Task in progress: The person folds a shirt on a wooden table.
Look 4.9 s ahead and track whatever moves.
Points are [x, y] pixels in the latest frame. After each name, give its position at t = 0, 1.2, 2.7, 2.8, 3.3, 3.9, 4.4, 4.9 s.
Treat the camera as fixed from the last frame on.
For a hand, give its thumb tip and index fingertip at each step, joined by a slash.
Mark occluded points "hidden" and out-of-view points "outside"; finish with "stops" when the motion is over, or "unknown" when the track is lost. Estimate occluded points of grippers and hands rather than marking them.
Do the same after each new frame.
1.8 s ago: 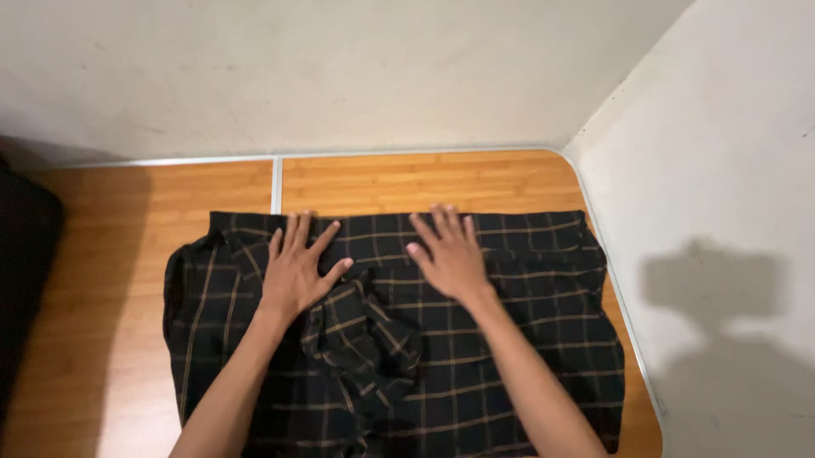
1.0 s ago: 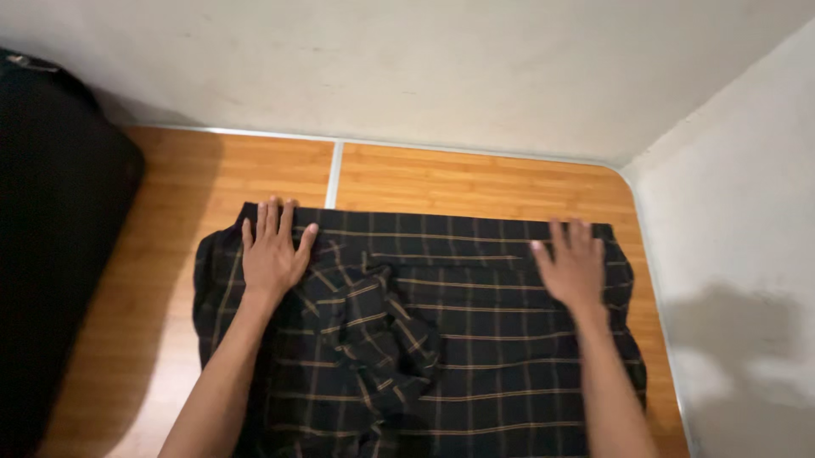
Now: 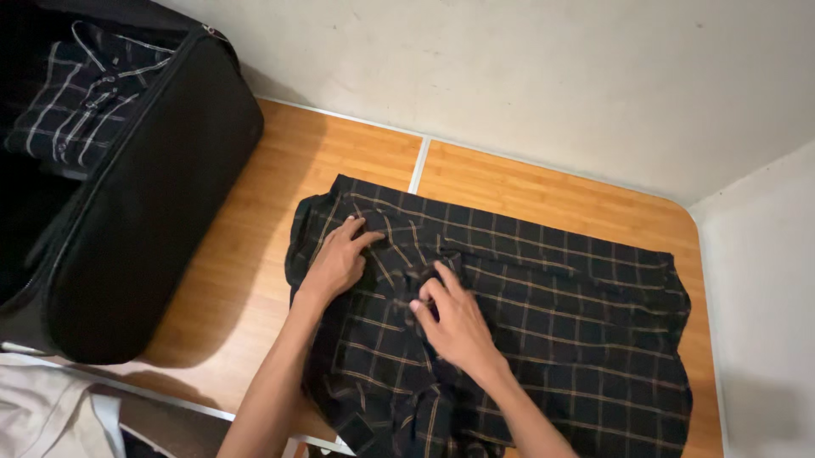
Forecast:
black plaid shirt with tan stripes: [494, 326] [484, 339] [480, 328] stops
left hand: [354, 258]/[377, 233] [365, 273]/[373, 253] [400, 213]/[383, 211] [402, 210]/[382, 209] [392, 230]/[383, 218] [389, 202]/[382, 197] [462, 258]/[446, 232] [434, 244]/[414, 208]
right hand: [416, 303]/[428, 297] [660, 451]/[648, 401] [648, 300]/[651, 298] [649, 302]/[657, 296] [633, 286]/[638, 298] [632, 292]/[644, 305] [487, 278]/[497, 246] [596, 289]/[621, 269]

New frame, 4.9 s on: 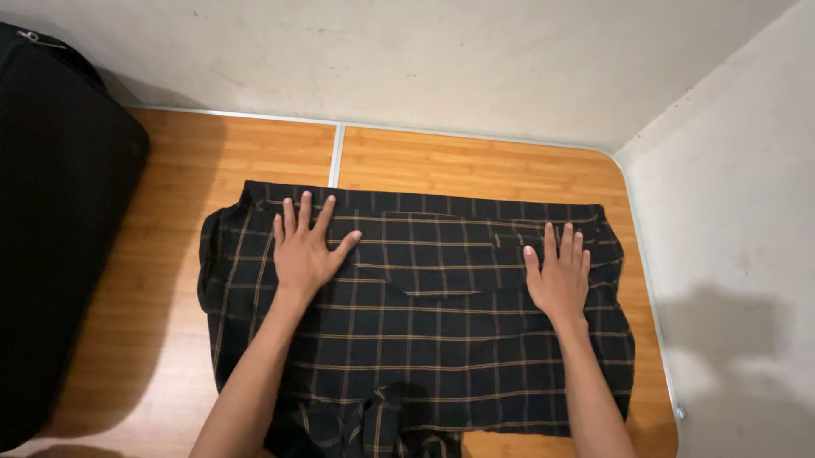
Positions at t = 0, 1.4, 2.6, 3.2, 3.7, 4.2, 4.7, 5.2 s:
black plaid shirt with tan stripes: [418, 312] [415, 327] [410, 288] [422, 289] [417, 285] [415, 276] stops
left hand: [357, 235]/[331, 200] [302, 358]/[306, 341] [261, 323]/[248, 307] [272, 297]/[248, 293] [311, 299]/[296, 281] [285, 274]/[269, 266] [287, 269]/[271, 264] [286, 274]/[270, 292]
right hand: [529, 249]/[552, 224] [391, 404]/[388, 411] [389, 332]/[410, 322] [416, 350]/[425, 320] [525, 374]/[533, 361] [581, 365]/[589, 339] [606, 310]/[608, 314] [599, 332]/[610, 344]

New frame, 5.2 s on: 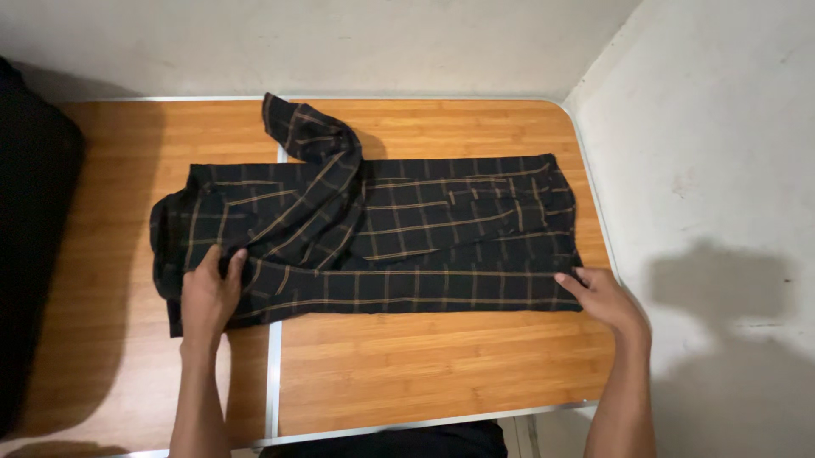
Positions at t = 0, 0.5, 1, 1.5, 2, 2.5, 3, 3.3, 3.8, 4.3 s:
black plaid shirt with tan stripes: [372, 239] [377, 237] [375, 236] [356, 230] [359, 232] [354, 237] [351, 234] [350, 236] [359, 230] [364, 228]
left hand: [242, 252]/[229, 273] [252, 256]/[221, 259] [244, 245]/[227, 241] [235, 240]/[227, 240] [264, 243]/[237, 222] [227, 222]/[224, 222] [324, 293]/[298, 258] [283, 244]/[255, 229] [253, 219]/[231, 214] [225, 266]/[200, 245]
right hand: [557, 276]/[570, 286] [425, 220]/[434, 217] [275, 132]/[285, 104] outside [351, 41]/[370, 30] outside/[422, 28] outside/[407, 11] outside/[412, 25] [396, 93]/[413, 81] [340, 270]/[366, 269]

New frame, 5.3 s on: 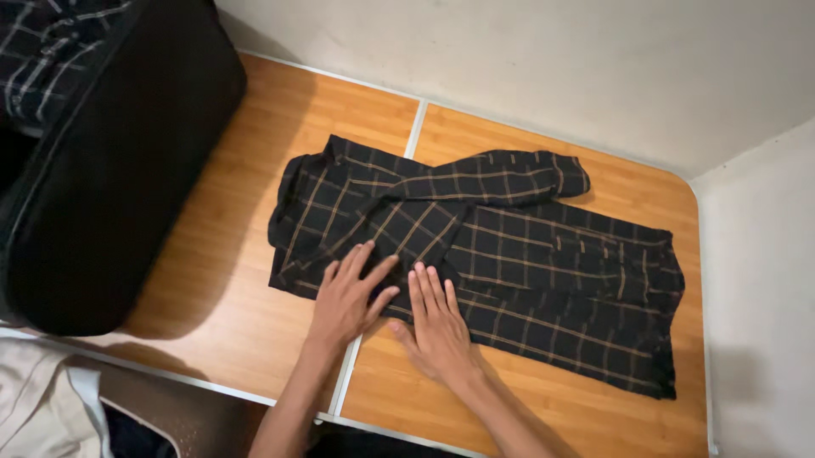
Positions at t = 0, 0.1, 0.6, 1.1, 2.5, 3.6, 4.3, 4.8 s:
left hand: [390, 281]/[380, 253] [394, 284]/[390, 247] [388, 285]/[378, 241] [429, 288]/[421, 247] [510, 309]/[506, 265] [348, 258]/[334, 231] [371, 260]/[362, 242] [353, 248]/[348, 233]
right hand: [390, 322]/[414, 272] [401, 323]/[424, 273] [476, 325]/[499, 280] [524, 336]/[560, 290] [519, 310]/[549, 272] [380, 300]/[381, 259] [540, 189]/[543, 162] [603, 181]/[594, 163]

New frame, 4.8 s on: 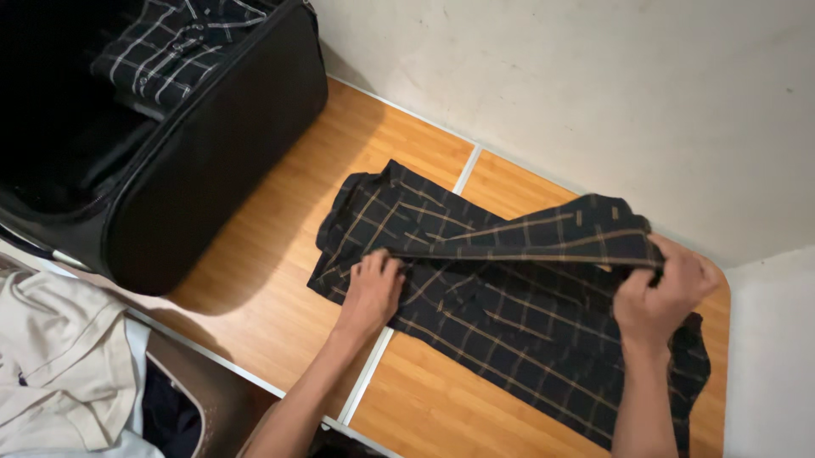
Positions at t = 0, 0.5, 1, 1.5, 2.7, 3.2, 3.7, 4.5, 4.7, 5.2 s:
black plaid shirt with tan stripes: [509, 303] [514, 304] [508, 300] [511, 307] [505, 305] [502, 302] [511, 308] [496, 303] [496, 300] [481, 305]
left hand: [401, 276]/[400, 261] [385, 266]/[389, 255] [384, 271]/[389, 265] [397, 268]/[396, 258] [470, 291]/[475, 259] [465, 291]/[470, 257] [408, 279]/[412, 246] [536, 306]/[537, 271] [536, 306]/[535, 271] outside/[668, 411]
right hand: [654, 265]/[647, 246] [621, 366]/[627, 338] [633, 406]/[623, 376] [613, 372]/[616, 367] [555, 319]/[594, 302] [581, 341]/[617, 319] [591, 347]/[626, 326] [615, 334]/[645, 315] [656, 351]/[680, 331] [697, 341]/[724, 331]

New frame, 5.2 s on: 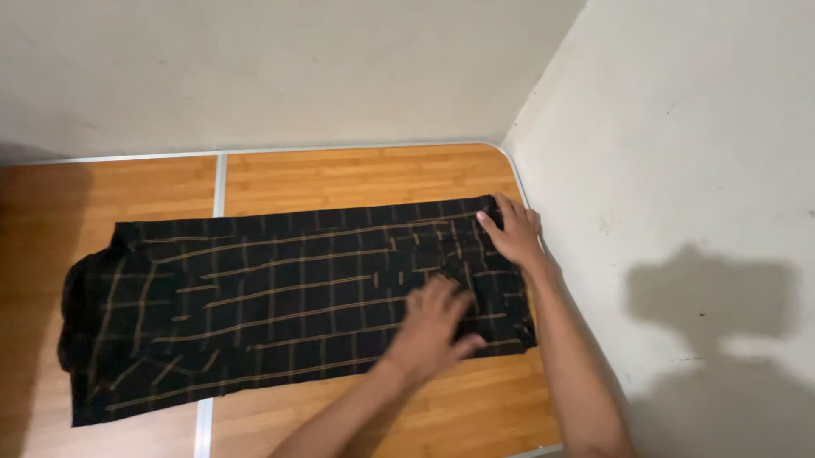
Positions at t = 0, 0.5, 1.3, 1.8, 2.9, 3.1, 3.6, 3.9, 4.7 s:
black plaid shirt with tan stripes: [306, 300] [304, 296] [294, 295] [287, 296] [284, 294] [272, 297] [263, 303] [261, 304] [238, 315]
left hand: [479, 344]/[467, 296] [522, 357]/[533, 332] [508, 342]/[497, 320] [496, 352]/[486, 344] [459, 335]/[459, 302] [426, 330]/[424, 301] [366, 334]/[361, 307] [363, 329]/[348, 294] [291, 365]/[281, 333]
right hand: [480, 215]/[499, 193] [475, 217]/[492, 206] [482, 189]/[476, 191] [474, 215]/[482, 190] [458, 181]/[442, 195] [436, 181]/[431, 195] [392, 211]/[381, 196] [387, 213]/[377, 199] [287, 241]/[282, 222]

